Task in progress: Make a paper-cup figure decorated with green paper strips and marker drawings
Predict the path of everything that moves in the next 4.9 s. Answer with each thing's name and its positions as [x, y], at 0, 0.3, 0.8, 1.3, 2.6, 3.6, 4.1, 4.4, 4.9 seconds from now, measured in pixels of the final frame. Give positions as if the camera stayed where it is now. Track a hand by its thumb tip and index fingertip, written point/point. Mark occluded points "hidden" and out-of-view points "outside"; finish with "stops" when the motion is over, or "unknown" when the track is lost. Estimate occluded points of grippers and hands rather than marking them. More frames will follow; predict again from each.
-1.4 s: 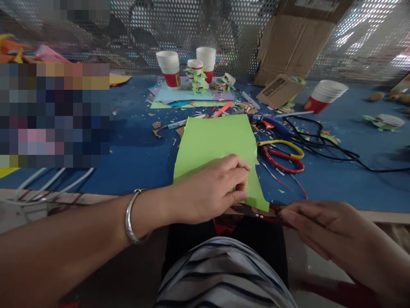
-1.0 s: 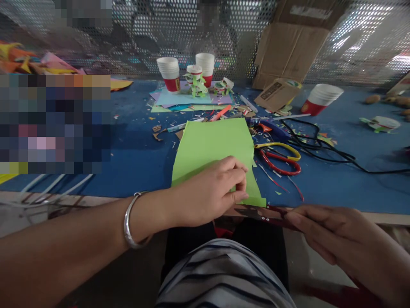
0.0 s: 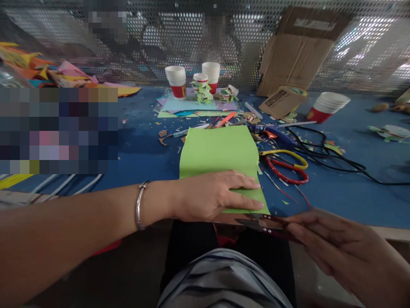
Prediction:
small dark metal snips: [268, 226] [259, 226] [245, 225] [235, 224] [228, 225] [221, 225] [209, 226] [207, 226] [215, 226]
left hand: [245, 221]/[263, 213] [244, 219]/[262, 211] [243, 216]/[261, 211] [234, 213]/[260, 219] [221, 208]/[236, 192] [218, 209]/[234, 192] [219, 211]/[234, 193] [220, 212]/[234, 194] [209, 211]/[196, 198]
right hand: [286, 222]/[285, 231] [276, 222]/[277, 231] [262, 222]/[265, 234] [253, 222]/[257, 234] [248, 224]/[247, 236] [241, 223]/[247, 243] [228, 225]/[232, 243] [227, 225]/[232, 242] [235, 228]/[238, 240]

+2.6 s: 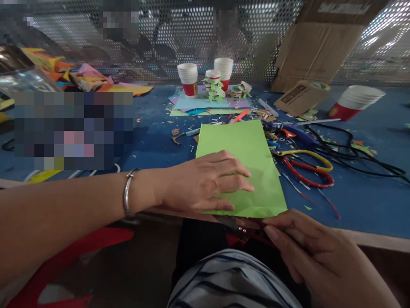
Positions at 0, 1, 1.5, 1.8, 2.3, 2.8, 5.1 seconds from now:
large green paper sheet: [242, 163] [242, 165] [243, 166] [244, 165] [238, 166] [240, 167] [236, 173]
small dark metal snips: [244, 227] [237, 227] [224, 226] [222, 227] [230, 227] [232, 228] [290, 182]
left hand: [238, 209]/[253, 193] [234, 211]/[250, 192] [235, 212]/[250, 194] [236, 213]/[250, 195] [226, 212]/[211, 198] [219, 208]/[199, 197] [211, 224]/[214, 211]
right hand: [267, 227]/[264, 240] [260, 226]/[265, 247] [246, 228]/[249, 246] [244, 227]/[249, 245] [253, 231]/[255, 243] [254, 232]/[258, 244] [282, 190]/[285, 195]

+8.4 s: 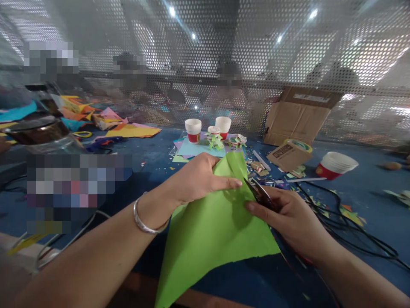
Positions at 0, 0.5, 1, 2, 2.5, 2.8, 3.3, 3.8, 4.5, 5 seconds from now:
large green paper sheet: [215, 224] [198, 205] [193, 193] [192, 188] [199, 192] [199, 192] [198, 191] [197, 193] [195, 204] [198, 197]
small dark metal snips: [261, 194] [270, 193] [264, 196] [265, 199] [265, 198] [266, 199] [264, 200] [267, 205] [270, 200] [267, 190]
left hand: [246, 186]/[236, 183] [219, 163]/[215, 164] [202, 144]/[198, 146] [202, 146]/[198, 147] [208, 152]/[201, 153] [208, 151]/[201, 153] [203, 153]/[199, 152] [201, 153]/[197, 152] [203, 156]/[202, 153] [201, 148]/[198, 147]
right hand: [244, 204]/[249, 212] [270, 183]/[257, 202] [266, 187]/[255, 215] [267, 187]/[265, 221] [267, 186]/[260, 222] [266, 187]/[262, 225] [265, 189]/[265, 228] [263, 189]/[268, 229] [268, 184]/[264, 223] [264, 192]/[264, 205]

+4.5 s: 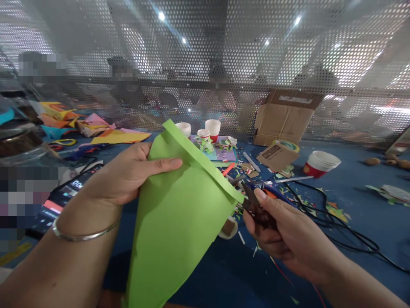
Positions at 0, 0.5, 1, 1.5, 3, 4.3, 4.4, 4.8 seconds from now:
large green paper sheet: [177, 214] [181, 206] [186, 212] [188, 217] [189, 218] [193, 217] [193, 217] [192, 221]
small dark metal snips: [254, 204] [253, 194] [257, 191] stops
left hand: [185, 164]/[185, 159] [183, 155]/[182, 153] [192, 164]/[194, 164] [195, 166]/[198, 167] [201, 171]/[202, 169] [207, 175]/[209, 170] [208, 176]/[209, 171] [202, 174]/[202, 166]
right hand: [251, 189]/[250, 229] [249, 197]/[251, 209] [249, 199]/[253, 198] [250, 200]/[251, 199] [253, 199]/[255, 205] [251, 196]/[260, 212] [251, 196]/[261, 213] [250, 193]/[267, 215]

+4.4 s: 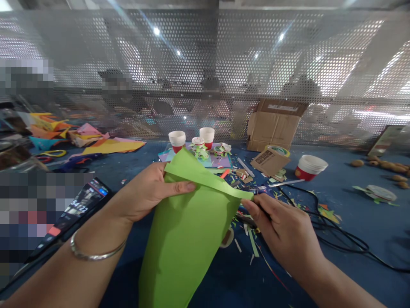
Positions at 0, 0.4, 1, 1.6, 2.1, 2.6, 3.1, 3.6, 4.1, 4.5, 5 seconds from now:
large green paper sheet: [188, 228] [187, 231] [178, 239] [186, 252] [183, 253] [182, 259] [186, 258] [166, 205] [168, 201] stops
small dark metal snips: [255, 198] [254, 198] [252, 197] [247, 208] [244, 206] [246, 208] [247, 207] [253, 197] [254, 198] [242, 208] [246, 207]
narrow green paper strip: hidden [209, 182] [206, 190] [221, 184] [233, 209] [237, 218] [240, 218] [245, 205] [244, 207] [228, 198] [226, 199]
left hand: [203, 185]/[204, 180] [197, 183]/[196, 175] [191, 180]/[194, 174] [202, 192]/[207, 183] [204, 194]/[208, 183] [203, 202]/[209, 184] [203, 206]/[213, 186] [173, 164]/[170, 155] unknown
right hand: [245, 203]/[256, 220] [244, 200]/[261, 221] [239, 205]/[250, 206] [236, 211]/[236, 214] [231, 216]/[240, 226] [233, 220]/[242, 230] [235, 218]/[248, 230] [239, 207]/[249, 218] [238, 208]/[244, 217] [227, 221]/[232, 227] [233, 213]/[230, 206]

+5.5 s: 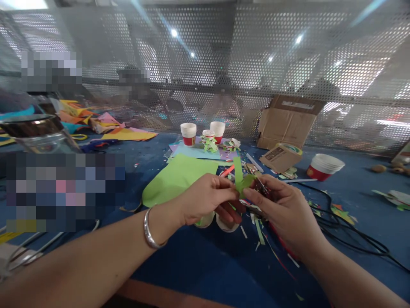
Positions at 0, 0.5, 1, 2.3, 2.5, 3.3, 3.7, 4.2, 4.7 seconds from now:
small dark metal snips: [264, 188] [262, 181] [264, 185] [271, 180] [270, 180] [269, 178] [269, 178] [263, 177] [263, 178]
narrow green paper strip: [241, 184] [241, 186] [241, 190] [250, 194] [250, 193] [250, 198] [251, 198] [242, 211] [236, 188]
left hand: [247, 199]/[242, 205] [239, 204]/[242, 219] [237, 209]/[234, 225] [251, 218]/[244, 217] [253, 216]/[244, 214] [254, 224]/[244, 220] [256, 220]/[246, 218] [261, 214]/[244, 214] [245, 186]/[233, 188]
right hand: [242, 190]/[244, 192] [240, 194]/[246, 191] [240, 200]/[240, 187] [245, 194]/[256, 190] [245, 195]/[255, 191] [247, 192]/[257, 189] [251, 184]/[255, 188] [248, 183]/[250, 191] [250, 182]/[253, 195]

